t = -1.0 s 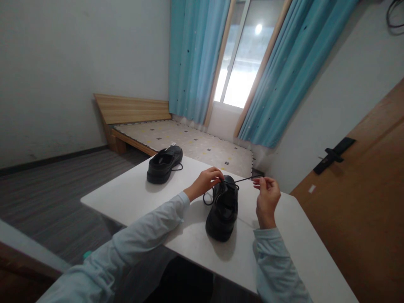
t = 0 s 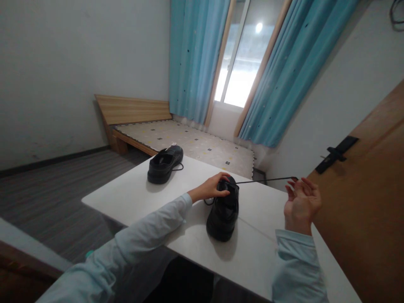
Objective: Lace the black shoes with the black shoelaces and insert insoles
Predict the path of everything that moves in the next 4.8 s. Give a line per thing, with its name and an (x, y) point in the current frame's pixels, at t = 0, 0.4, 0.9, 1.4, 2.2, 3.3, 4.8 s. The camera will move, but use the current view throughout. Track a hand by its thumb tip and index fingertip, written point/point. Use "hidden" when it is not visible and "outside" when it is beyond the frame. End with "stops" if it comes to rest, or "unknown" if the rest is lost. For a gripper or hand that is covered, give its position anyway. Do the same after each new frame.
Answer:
black shoelace: (252, 181) (259, 185) (257, 191) (239, 191) (234, 191) (230, 189) (217, 181)
left hand: (228, 194)/(230, 177) (228, 194)/(236, 188) (229, 194)/(234, 192) (229, 194)/(234, 191) (229, 195)/(233, 189) (232, 195)/(233, 192) (203, 150)/(202, 155)
right hand: (297, 180)/(304, 180) (307, 185)/(314, 186) (289, 179)/(298, 179) (239, 187)/(242, 187) (235, 188)/(238, 189) (232, 188)/(234, 188) (230, 195)/(232, 181)

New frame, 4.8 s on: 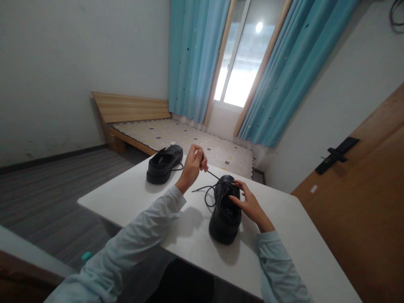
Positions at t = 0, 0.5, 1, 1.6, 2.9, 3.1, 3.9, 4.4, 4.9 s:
black shoelace: (218, 182) (217, 183) (218, 188) (223, 188) (236, 187) (238, 187) (219, 190) (213, 189) (211, 187)
left hand: (204, 149)/(202, 154) (218, 168)/(215, 170) (223, 189)/(222, 187) (227, 193)/(223, 189) (226, 198)/(230, 183) (226, 199)/(229, 183) (208, 175)/(207, 174) (194, 192)/(194, 189) (198, 173)/(198, 173)
right hand: (230, 196)/(233, 181) (230, 196)/(233, 183) (229, 194)/(229, 193) (227, 194)/(224, 192) (259, 182)/(256, 184) (264, 181)/(262, 184) (243, 189)/(239, 198) (246, 185)/(245, 184) (245, 186)/(245, 185)

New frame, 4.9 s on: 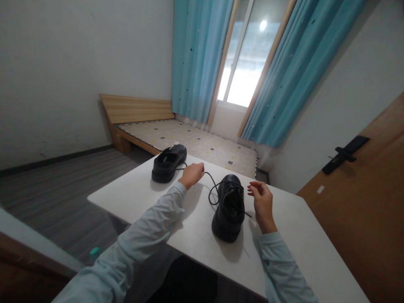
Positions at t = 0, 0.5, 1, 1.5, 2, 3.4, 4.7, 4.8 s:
black shoelace: (216, 186) (220, 182) (221, 184) (233, 185) (239, 181) (241, 188) stops
left hand: (203, 173)/(203, 172) (217, 164)/(216, 163) (228, 172)/(223, 165) (238, 187)/(235, 178) (231, 179)/(236, 181) (235, 190)/(240, 190) (238, 190)/(237, 190) (237, 188)/(237, 188)
right hand: (250, 186)/(250, 184) (251, 185)/(251, 184) (250, 184)/(248, 182) (238, 189)/(235, 185) (254, 185)/(247, 180) (241, 188)/(245, 195) (242, 188)/(243, 190) (242, 188)/(244, 190)

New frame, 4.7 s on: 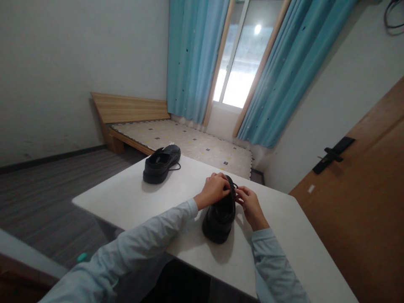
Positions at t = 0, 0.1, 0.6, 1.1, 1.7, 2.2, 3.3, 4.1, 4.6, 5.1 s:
black shoelace: (232, 188) (233, 188) (226, 185) (226, 182) (228, 183) (228, 184) (214, 178) (217, 184) stops
left hand: (230, 191)/(230, 190) (230, 189)/(230, 189) (220, 175)/(218, 177) (216, 165)/(214, 168) (217, 164)/(215, 168) (216, 162)/(214, 166) (194, 141)/(192, 146) (217, 180)/(218, 180) (217, 188)/(219, 187) (218, 187)/(218, 186)
right hand: (234, 189)/(236, 191) (235, 189)/(237, 190) (238, 188)/(241, 189) (238, 188)/(241, 188) (248, 184)/(247, 186) (243, 185)/(241, 188) (227, 197)/(232, 182) (226, 196)/(230, 184) (230, 188)/(225, 189) (228, 187)/(223, 188)

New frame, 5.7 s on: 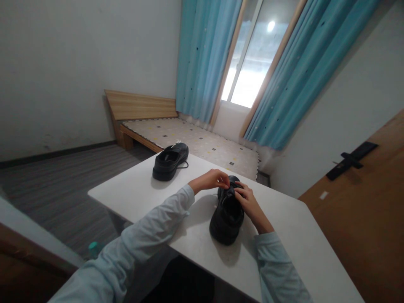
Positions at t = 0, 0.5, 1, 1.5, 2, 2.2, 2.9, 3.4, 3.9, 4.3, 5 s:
black shoelace: (229, 188) (235, 187) (244, 186) (250, 191) (243, 192) (242, 192) (235, 192) (235, 193) (236, 193) (232, 201) (234, 194)
left hand: (227, 189)/(228, 188) (233, 187)/(233, 181) (233, 199)/(235, 181) (232, 198)/(234, 184) (233, 198)/(235, 184) (233, 198)/(234, 184) (232, 198)/(234, 184) (232, 198)/(234, 184) (231, 197)/(234, 184) (229, 197)/(233, 183) (229, 181)/(226, 181)
right hand: (233, 191)/(229, 192) (239, 188)/(238, 191) (271, 183)/(268, 186) (290, 187)/(288, 191) (245, 193)/(243, 186) (242, 193)/(241, 187) (238, 199)/(235, 193) (240, 196)/(235, 195) (240, 192)/(241, 194) (239, 207)/(242, 205) (244, 186)/(244, 190)

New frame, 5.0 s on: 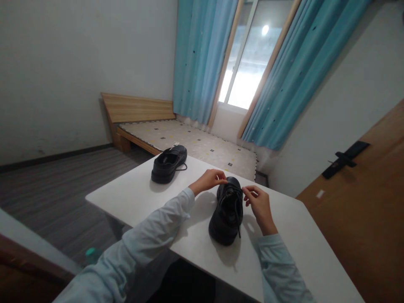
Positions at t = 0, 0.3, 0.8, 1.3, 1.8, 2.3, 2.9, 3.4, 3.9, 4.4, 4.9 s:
left hand: (228, 183)/(225, 182) (232, 185)/(228, 185) (227, 183)/(224, 185) (234, 189)/(231, 186) (231, 184)/(229, 185) (235, 189)/(230, 188) (229, 184)/(226, 187) (224, 186)/(222, 188) (226, 185)/(223, 187) (238, 194)/(235, 189) (232, 190)/(228, 188)
right hand: (243, 187)/(243, 191) (239, 189)/(241, 192) (242, 190)/(245, 194) (239, 189)/(242, 192) (243, 188)/(244, 193) (238, 189)/(240, 193) (240, 191)/(244, 197) (241, 196)/(245, 201) (240, 196)/(245, 200) (238, 189)/(240, 192) (240, 191)/(242, 194)

